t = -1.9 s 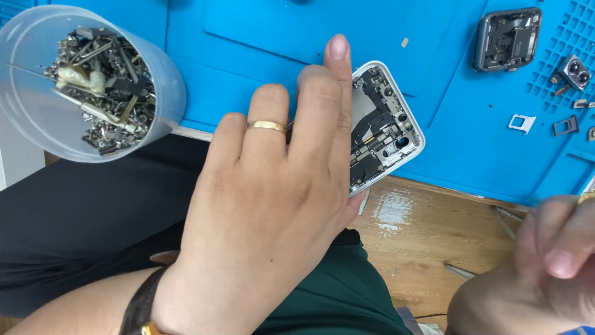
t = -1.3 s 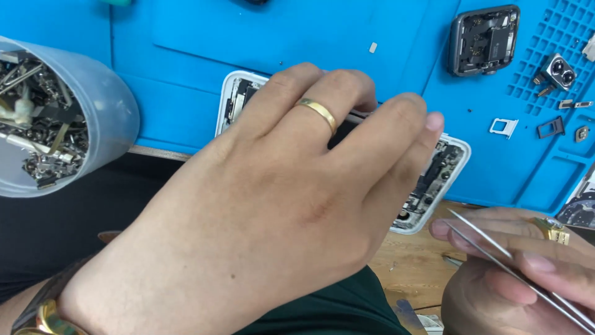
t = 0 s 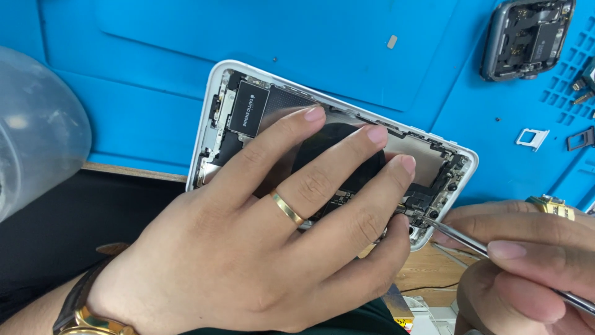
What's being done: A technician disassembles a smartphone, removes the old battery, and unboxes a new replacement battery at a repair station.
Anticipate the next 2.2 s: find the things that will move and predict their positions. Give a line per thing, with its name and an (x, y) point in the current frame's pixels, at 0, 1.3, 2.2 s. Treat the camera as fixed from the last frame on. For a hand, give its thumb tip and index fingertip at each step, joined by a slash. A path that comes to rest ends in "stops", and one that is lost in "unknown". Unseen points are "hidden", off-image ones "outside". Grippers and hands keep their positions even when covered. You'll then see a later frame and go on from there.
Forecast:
metal tweezers: (511, 262) (477, 270) (459, 269)
left hand: (378, 231)/(391, 214) (362, 210)/(388, 193) (364, 212)/(399, 195)
right hand: (502, 245)/(441, 220) (502, 273)/(469, 215) (465, 293)/(453, 221)

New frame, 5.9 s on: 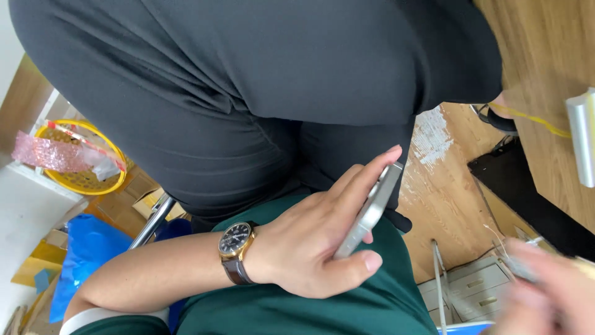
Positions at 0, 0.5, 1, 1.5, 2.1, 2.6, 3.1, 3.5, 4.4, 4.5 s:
opened silver smartphone: (364, 219) (357, 225) (358, 225) (359, 226) (362, 226) (362, 239) (359, 229) stops
silver precision screwdriver: (525, 272) (430, 236) (432, 236) (433, 227) (432, 224) (445, 246) (434, 240) (432, 233) (442, 236) (439, 231)
left hand: (375, 254)/(391, 152) (371, 258)/(378, 145) (368, 260)/(379, 147) (364, 262)/(377, 154) (378, 263)/(375, 156) (370, 278)/(386, 160) (371, 268)/(373, 152) (371, 268)/(374, 153) (370, 270)/(381, 157) (370, 269)/(379, 156)
right hand: (533, 291)/(511, 247) (424, 223)/(422, 210) (422, 223)/(420, 211) (415, 227)/(418, 208) (419, 225)/(417, 203) (434, 237)/(431, 212) (413, 226)/(423, 206) (415, 218)/(419, 201) (417, 216)/(420, 207) (416, 217)/(420, 207)

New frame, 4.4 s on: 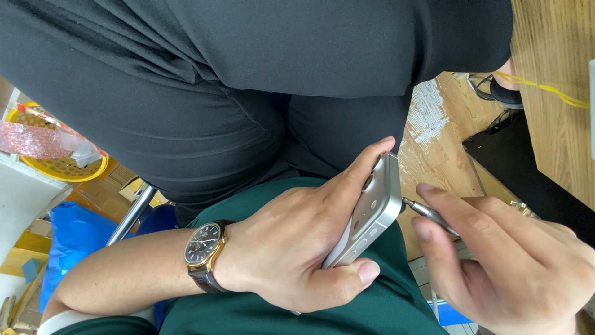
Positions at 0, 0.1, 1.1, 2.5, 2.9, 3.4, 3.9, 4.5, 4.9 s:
silver precision screwdriver: (448, 226) (445, 221) (436, 220) (445, 220) (440, 221) (442, 218) (440, 219) (448, 223) (446, 219)
right hand: (420, 205)/(423, 194) (419, 206)/(423, 193) (403, 194)/(420, 195) (417, 204)/(421, 196) (412, 198)/(422, 195) (411, 200)/(422, 196) (410, 197)/(420, 194) (426, 210)/(422, 199) (427, 205)/(426, 203)

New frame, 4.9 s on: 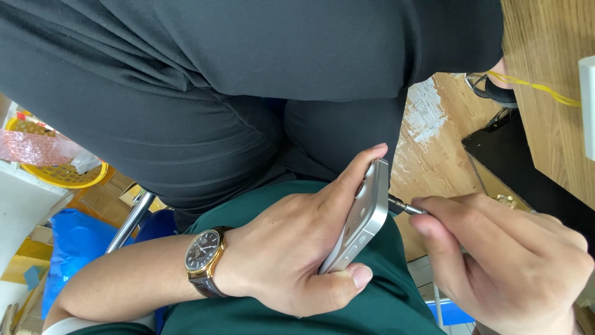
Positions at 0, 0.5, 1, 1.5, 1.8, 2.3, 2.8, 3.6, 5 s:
opened silver smartphone: (351, 228) (354, 227) (355, 227) (355, 225) (352, 227) (350, 224) (354, 225) (516, 298) outside
silver precision screwdriver: (439, 221) (446, 224) (441, 222) (439, 221) (440, 222) (435, 219) (440, 219) outside hidden
left hand: (366, 271)/(374, 146) (364, 268)/(376, 145) (364, 273)/(375, 144) (373, 265)/(370, 146) (361, 269)/(372, 150) (361, 268)/(369, 147) (362, 268)/(373, 148) (523, 216)/(554, 269) unknown
right hand: (420, 207)/(420, 205) (407, 204)/(433, 207) (422, 212)/(428, 213) (405, 205)/(421, 208) (394, 215)/(420, 204) (400, 200)/(412, 206) (399, 202)/(414, 207) outside unknown

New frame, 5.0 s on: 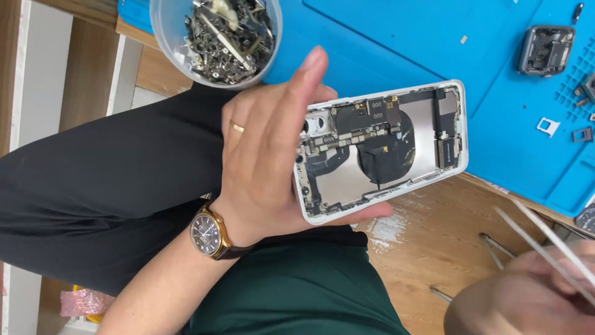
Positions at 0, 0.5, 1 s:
opened silver smartphone: (381, 151) (373, 152) (388, 129)
metal tweezers: hidden (418, 254) (432, 226)
left hand: (390, 215)/(313, 75) (378, 211)/(330, 74) (324, 129)/(350, 96)

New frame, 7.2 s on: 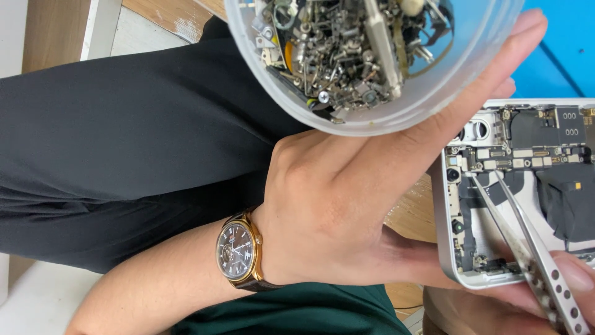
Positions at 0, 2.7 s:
opened silver smartphone: (549, 189) (563, 189)
metal tweezers: (539, 265) (422, 248)
left hand: (493, 224)/(485, 132) (406, 280)/(424, 307)
right hand: outside/(573, 243) (576, 256)/(525, 224)

